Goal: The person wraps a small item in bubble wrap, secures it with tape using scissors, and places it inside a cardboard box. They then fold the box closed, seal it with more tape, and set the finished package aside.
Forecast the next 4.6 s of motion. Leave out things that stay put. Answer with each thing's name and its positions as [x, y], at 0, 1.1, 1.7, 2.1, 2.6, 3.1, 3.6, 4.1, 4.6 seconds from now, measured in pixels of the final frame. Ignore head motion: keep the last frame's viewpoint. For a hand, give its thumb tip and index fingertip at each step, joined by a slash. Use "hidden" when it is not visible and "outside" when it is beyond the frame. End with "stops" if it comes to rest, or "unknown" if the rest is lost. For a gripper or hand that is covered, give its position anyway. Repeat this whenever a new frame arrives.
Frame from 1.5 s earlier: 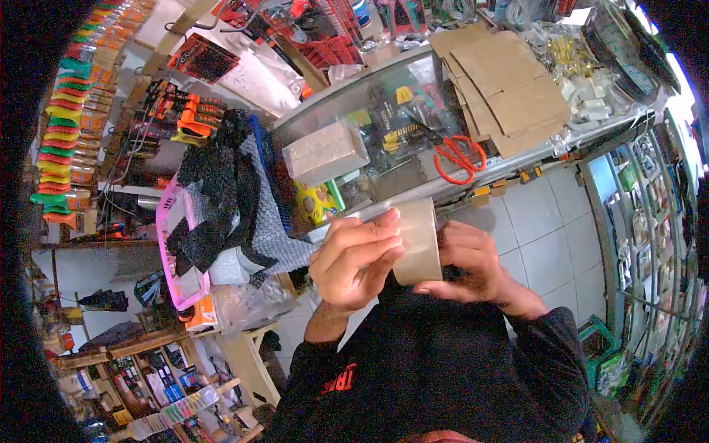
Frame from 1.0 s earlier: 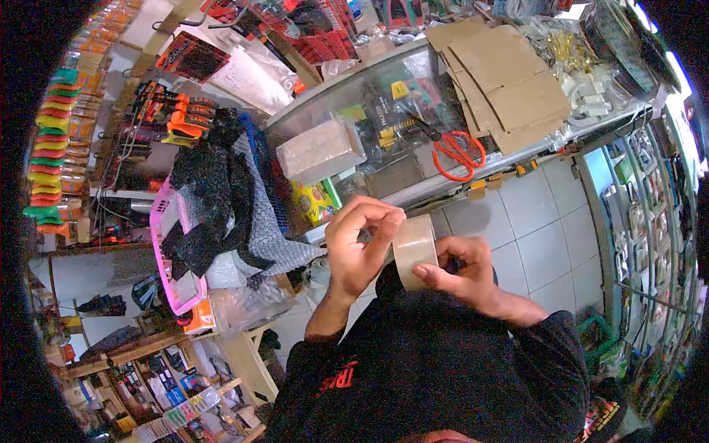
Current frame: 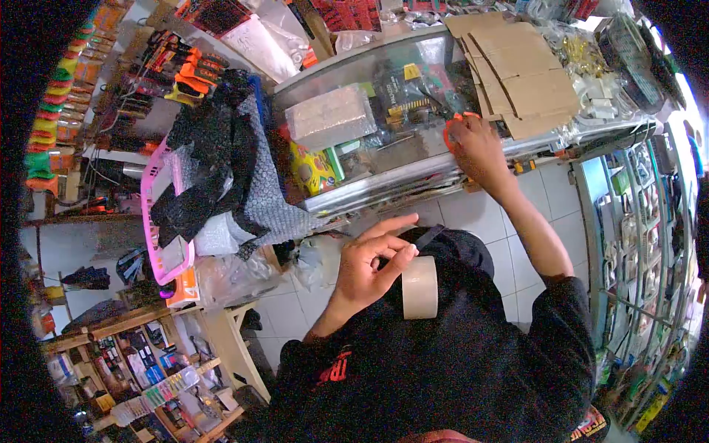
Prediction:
roll of clear packing tape: [420, 288] [421, 294] [423, 303] [422, 305] [424, 298] [420, 286] [416, 268] [398, 236] [401, 227]
orange-handled scissors: [452, 124] [512, 246] [480, 270] [473, 272] [472, 258] [491, 217] [450, 135] stops
left hand: [410, 249]/[409, 252] [415, 260]/[414, 259] [418, 267]/[420, 263] [416, 270]/[416, 266] [404, 253]/[413, 251] [426, 281]/[393, 215] [423, 264]/[390, 197] [406, 234]/[383, 166] [414, 231]/[408, 173]
right hand: [457, 138]/[457, 125] [505, 271]/[496, 231] [477, 301]/[466, 254] [472, 306]/[464, 259] [477, 292]/[474, 248] [487, 236]/[487, 204] [455, 147]/[452, 121] [452, 142]/[447, 124] [417, 176]/[402, 151]

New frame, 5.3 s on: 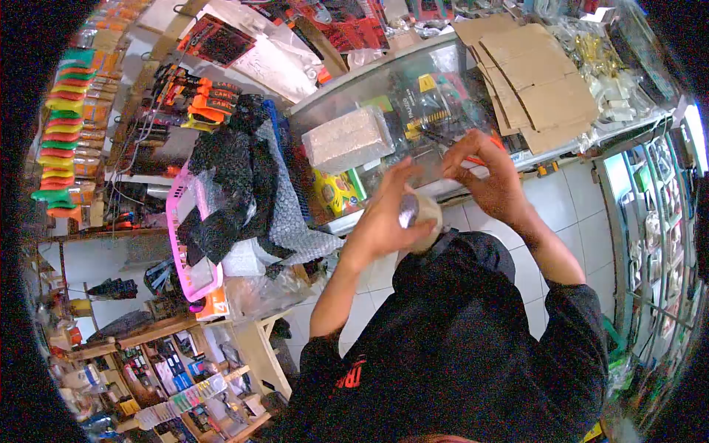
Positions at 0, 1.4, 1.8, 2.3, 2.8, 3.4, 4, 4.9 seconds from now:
roll of clear packing tape: [419, 221] [417, 155] stops
small bubble-wrapped package: [347, 141] [351, 138] [348, 141] [348, 163] [351, 164] [356, 167] [351, 168] [341, 169]
left hand: [433, 225]/[416, 167] [337, 122]/[345, 116] [337, 126]/[338, 120] [341, 149]/[336, 134] [340, 149]/[335, 144] [350, 172]/[343, 157] [362, 190]/[338, 168] [360, 186]/[324, 161]
right hand: [447, 173]/[454, 162] [342, 185]/[346, 139] [350, 192]/[347, 142] [359, 230]/[362, 184] [368, 223]/[368, 170] [375, 219]/[371, 167] [378, 169]/[367, 150] [387, 159]/[355, 149]

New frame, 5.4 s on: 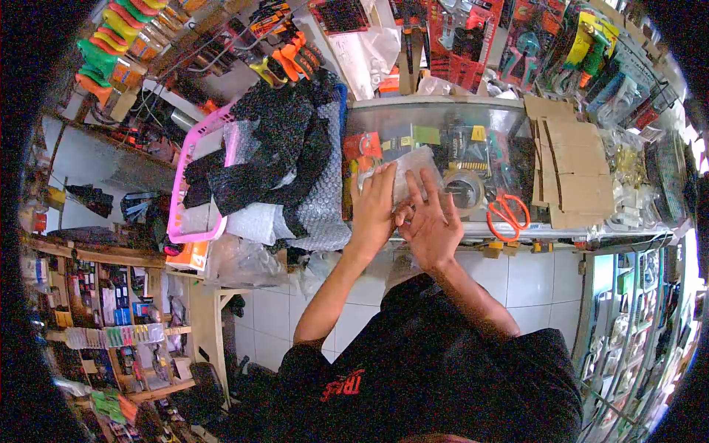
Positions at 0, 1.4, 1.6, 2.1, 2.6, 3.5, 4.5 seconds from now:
roll of clear packing tape: [463, 192] [463, 192] [463, 192] [463, 192] [463, 192] [484, 234] [475, 233]
left hand: [398, 200]/[392, 163] [402, 201]/[406, 171] [408, 200]/[406, 174] [411, 199]/[405, 171] [429, 197]/[432, 171] [475, 276]/[454, 226] [456, 246]/[463, 233]
right hand: [452, 192]/[420, 168] [450, 208]/[422, 184] [462, 220]/[438, 192] [489, 235]/[476, 211] [497, 238]/[492, 226] [479, 275]/[486, 257] [462, 273]/[475, 258]

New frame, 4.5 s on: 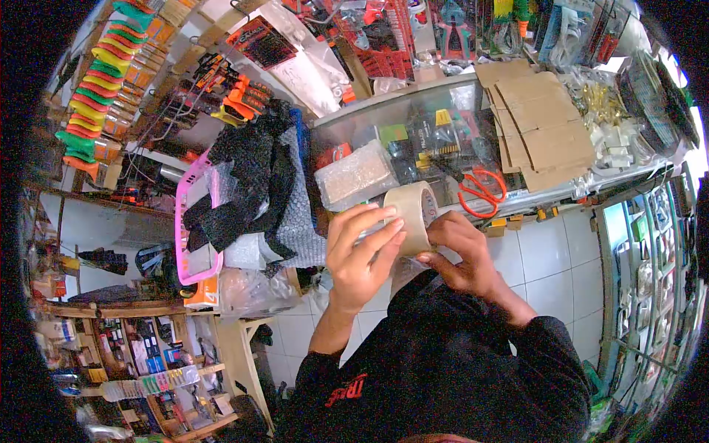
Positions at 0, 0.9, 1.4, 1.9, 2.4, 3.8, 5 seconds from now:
roll of clear packing tape: [411, 218] [420, 221] [420, 220] [420, 220] [436, 173] [450, 132] [450, 132]
small bubble-wrapped package: [356, 176] [356, 176] [356, 176] [356, 176] [356, 176] [279, 168] [203, 195]
left hand: [402, 236]/[400, 221] [394, 220]/[396, 214] [393, 221]/[399, 204] [394, 215]/[399, 206] [400, 197]/[375, 164] [246, 170]/[274, 157] [168, 186]/[183, 181]
right hand: [419, 260]/[428, 243] [413, 248]/[422, 235] [411, 233]/[424, 226] [412, 226]/[427, 222] [433, 189]/[439, 176] [289, 187]/[295, 140] [186, 192]/[190, 169]

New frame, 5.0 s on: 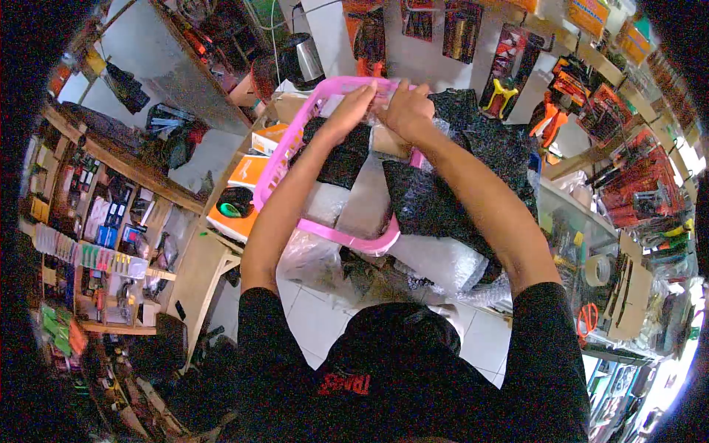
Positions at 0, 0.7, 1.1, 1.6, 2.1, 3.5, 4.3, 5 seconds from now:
small bubble-wrapped package: [389, 131] [397, 125] [404, 126] hidden hidden hidden hidden hidden
small brown folding cardboard box: [633, 299] [633, 299] [633, 299] [633, 299] [633, 299] [641, 317] [599, 332] [552, 335]
left hand: [373, 80]/[381, 92] [383, 100]/[387, 108] [382, 102]/[392, 113] [385, 103]/[384, 99] [529, 336]/[527, 332] [621, 327]/[627, 308] [598, 353]/[612, 322] [563, 349]/[568, 321]
right hand: [376, 107]/[400, 89] [380, 131]/[392, 117] [377, 136]/[387, 119] [393, 146]/[404, 118] [538, 342]/[547, 339] [651, 345]/[654, 345] [633, 348]/[631, 338] [576, 339]/[590, 328]

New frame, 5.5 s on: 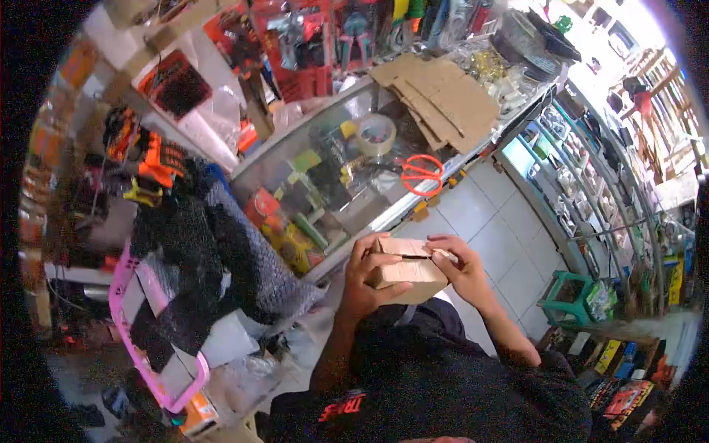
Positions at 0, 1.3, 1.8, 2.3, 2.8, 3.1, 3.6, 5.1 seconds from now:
roll of clear packing tape: [376, 134] [376, 134] [376, 134] [376, 134] [376, 134] [376, 134] [376, 134] [383, 180]
small brown folding cardboard box: [408, 271] [386, 301] [383, 281] [348, 223] [335, 228] [341, 223] [324, 194] [301, 190]
left hand: [411, 285]/[397, 256] [389, 317]/[377, 278] [383, 294]/[364, 271] [304, 239]/[309, 232] [307, 251]/[317, 229] [311, 248]/[328, 229] [336, 208]/[304, 210] [375, 203]/[357, 178]
right hand: [435, 256]/[429, 246] [382, 287]/[380, 269] [404, 233]/[397, 231] [395, 199]/[393, 205] [351, 246]/[361, 196] [341, 242]/[359, 186] [360, 194]/[335, 186] [387, 193]/[393, 188]

